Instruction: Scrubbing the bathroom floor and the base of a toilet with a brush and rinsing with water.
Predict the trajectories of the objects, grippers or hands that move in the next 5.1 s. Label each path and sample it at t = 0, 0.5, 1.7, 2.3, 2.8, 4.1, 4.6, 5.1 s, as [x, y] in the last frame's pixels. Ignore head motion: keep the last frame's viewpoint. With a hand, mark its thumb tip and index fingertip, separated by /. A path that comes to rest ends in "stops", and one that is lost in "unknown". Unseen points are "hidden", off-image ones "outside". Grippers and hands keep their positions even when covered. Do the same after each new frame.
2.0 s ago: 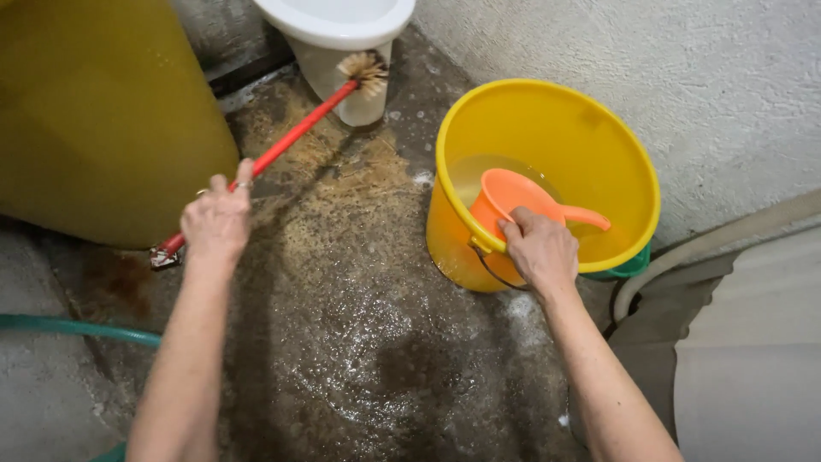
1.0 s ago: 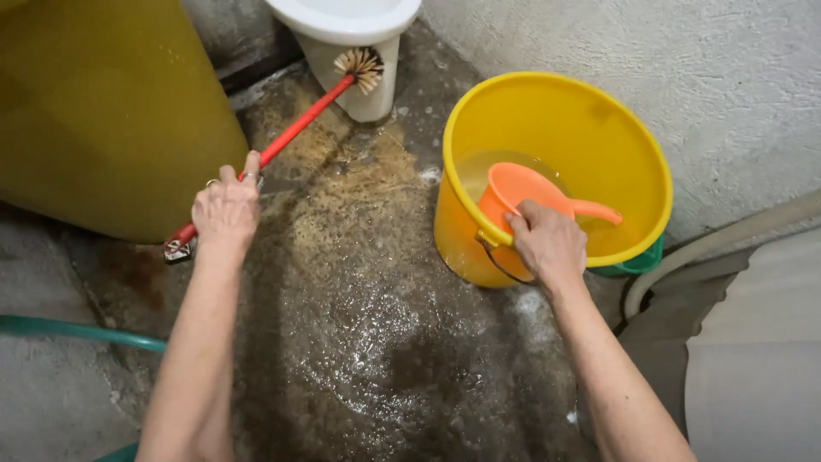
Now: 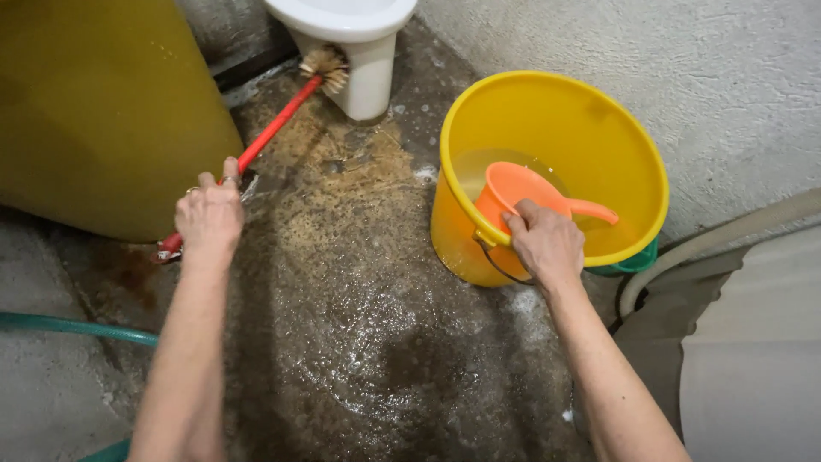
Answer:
red-handled toilet brush: [254, 150] [333, 234] [353, 283] [354, 280] [311, 241] [369, 207] [476, 265] [481, 257]
orange water dipper: [521, 198] [515, 202] [508, 211] [508, 207] [495, 140] [574, 432] outside [613, 328]
left hand: [224, 191]/[229, 163] [314, 266]/[309, 253] [327, 327]/[325, 304] [333, 326]/[329, 304] [306, 256]/[312, 262] [354, 236]/[350, 263] [460, 287]/[469, 308] [471, 283]/[482, 303]
right hand: [509, 217]/[516, 231] [511, 217]/[515, 229] [512, 217]/[516, 229] [508, 211]/[520, 223] [476, 187]/[479, 184] [580, 407]/[586, 400] [615, 413]/[619, 426] [589, 275]/[620, 245]

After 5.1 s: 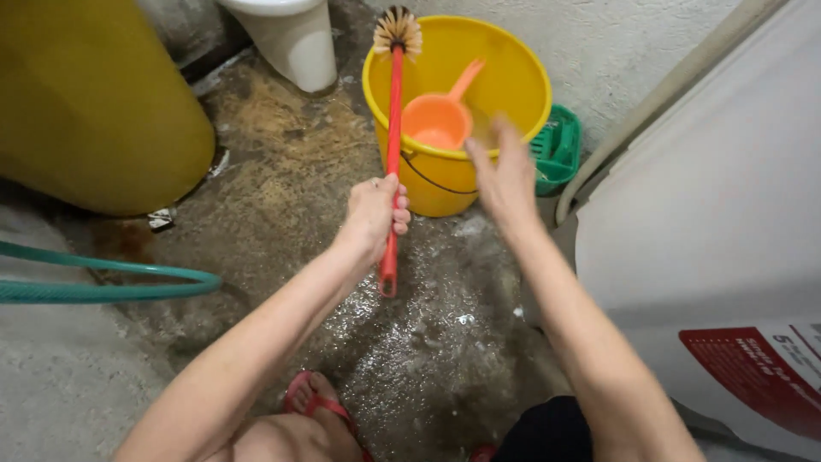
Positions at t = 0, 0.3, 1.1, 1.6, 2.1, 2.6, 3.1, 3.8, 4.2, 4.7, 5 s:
red-handled toilet brush: [394, 151] [455, 213] [561, 201] [533, 246] [505, 260] [443, 272] [385, 289] [398, 282] [449, 265] [528, 251] [516, 256]
yellow bucket: [453, 115] [453, 115] [455, 114] [443, 117] [403, 157] [302, 220] [217, 285] [182, 279] [170, 243] [168, 219] [177, 210]
left hand: [390, 173]/[403, 189] [458, 256]/[460, 256] [440, 177]/[431, 142] [448, 177]/[434, 164] [379, 223]/[371, 203] [332, 299]/[313, 285] [261, 380]/[237, 374] [265, 329]/[223, 339] [253, 275]/[218, 282] [287, 223]/[266, 225] [278, 219]/[261, 221]
right hand: [467, 143]/[495, 123] [452, 249]/[454, 258] [543, 254]/[538, 257] [525, 263]/[523, 270] [499, 279]/[494, 284] [445, 296]/[442, 298] [400, 322]/[403, 331] [417, 309]/[412, 307] [466, 299]/[460, 300] [519, 271]/[523, 275] [517, 287]/[516, 288]

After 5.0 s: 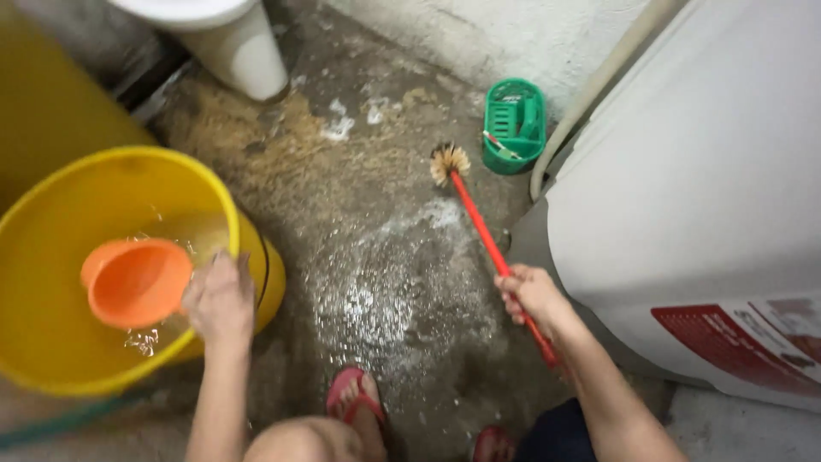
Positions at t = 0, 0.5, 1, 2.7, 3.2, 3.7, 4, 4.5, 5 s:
red-handled toilet brush: [493, 250] [530, 258] [584, 330] [480, 356] [494, 377] [479, 370] [486, 362] [477, 353] [464, 368]
yellow bucket: [131, 269] [177, 259] [171, 271] [143, 277] stops
green garden hose: [64, 421] [64, 421] [64, 421] [64, 421] [36, 424] [11, 383] outside [153, 385] [197, 394]
left hand: [244, 253]/[226, 258] [240, 256]/[215, 270] [236, 248]/[228, 265] unknown
right hand: [497, 282]/[497, 283] [513, 312]/[521, 319] [579, 368]/[585, 380] [518, 344]/[523, 352] [530, 360]/[537, 368] [522, 356]/[526, 358] [528, 353]/[536, 362] [527, 351]/[533, 358] [517, 352]/[515, 356]

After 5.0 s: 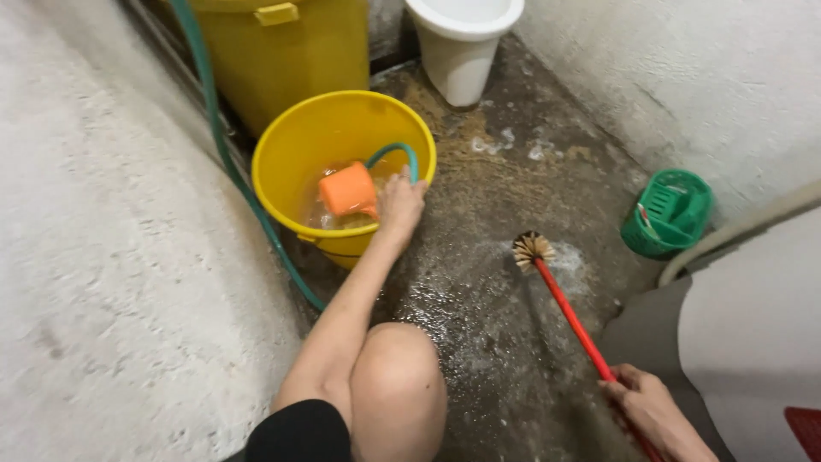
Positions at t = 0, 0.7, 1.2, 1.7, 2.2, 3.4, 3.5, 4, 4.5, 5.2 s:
red-handled toilet brush: [582, 336] [561, 333] [568, 330] [495, 291] stops
green garden hose: [305, 289] [315, 288] [316, 291] [328, 287] [426, 290] [391, 245] [390, 229] [387, 172] [401, 200] [375, 215]
left hand: [425, 181]/[406, 167] [417, 171]/[401, 164] [411, 171]/[400, 169] [396, 158]/[384, 159] [350, 231]/[331, 219] [347, 248]/[297, 226] [361, 226]/[309, 210] [369, 160]/[307, 148] [397, 199]/[379, 183] [285, 193]/[260, 197]
right hand: [602, 381]/[598, 386] [544, 376]/[553, 376] [540, 366]/[561, 363] [392, 274]/[389, 271] [448, 129]/[442, 148] [463, 74]/[460, 86] [483, 65]/[475, 72] [480, 81]/[488, 74] [444, 154]/[447, 134] [411, 151]/[412, 131]

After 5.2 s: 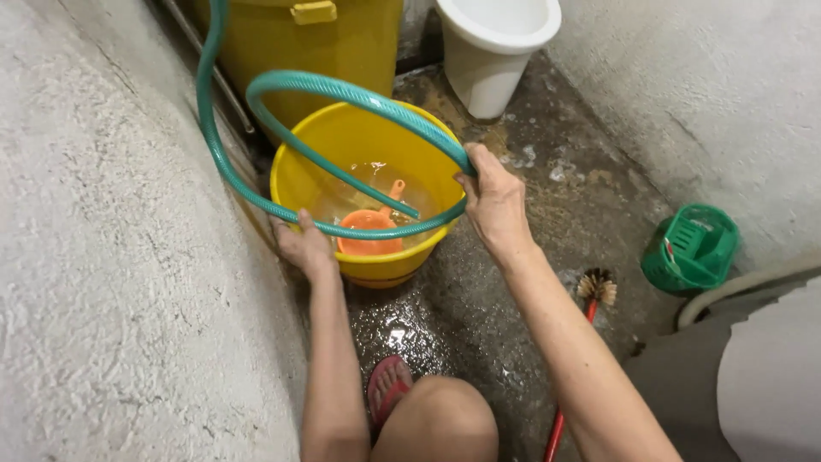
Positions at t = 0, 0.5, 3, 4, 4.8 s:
orange water dipper: [369, 232] [369, 232] [369, 232] [362, 219] [381, 187]
green garden hose: [398, 232] [423, 241] [441, 119] stops
left hand: [302, 203]/[274, 205] [315, 225]/[271, 211] unknown
right hand: [453, 175]/[458, 154] [452, 193]/[458, 186] unknown

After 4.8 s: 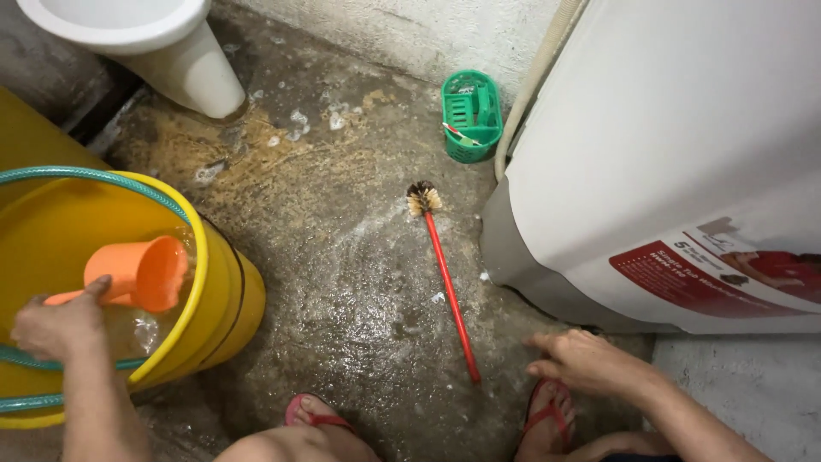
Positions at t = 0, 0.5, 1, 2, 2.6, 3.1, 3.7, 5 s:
red-handled toilet brush: [445, 276] [445, 276] [445, 276] [438, 272] [473, 283] [432, 290] [409, 319] [409, 254]
orange water dipper: [136, 273] [127, 286] [114, 274] [224, 197] [393, 255] [376, 236] [286, 215] [310, 165]
left hand: [103, 271]/[47, 301] [143, 295]/[141, 302] [89, 288]/[83, 322] [181, 252]/[171, 288] [378, 268]/[359, 276] [374, 250]/[366, 256] [279, 220]/[260, 240] [317, 204]/[317, 203]
right hand: [531, 370]/[527, 342] [535, 367]/[542, 352] [533, 370]/[536, 345] [455, 344]/[463, 321] [479, 332]/[479, 334] [428, 330]/[427, 328] [437, 380]/[430, 350] [415, 301]/[418, 280]

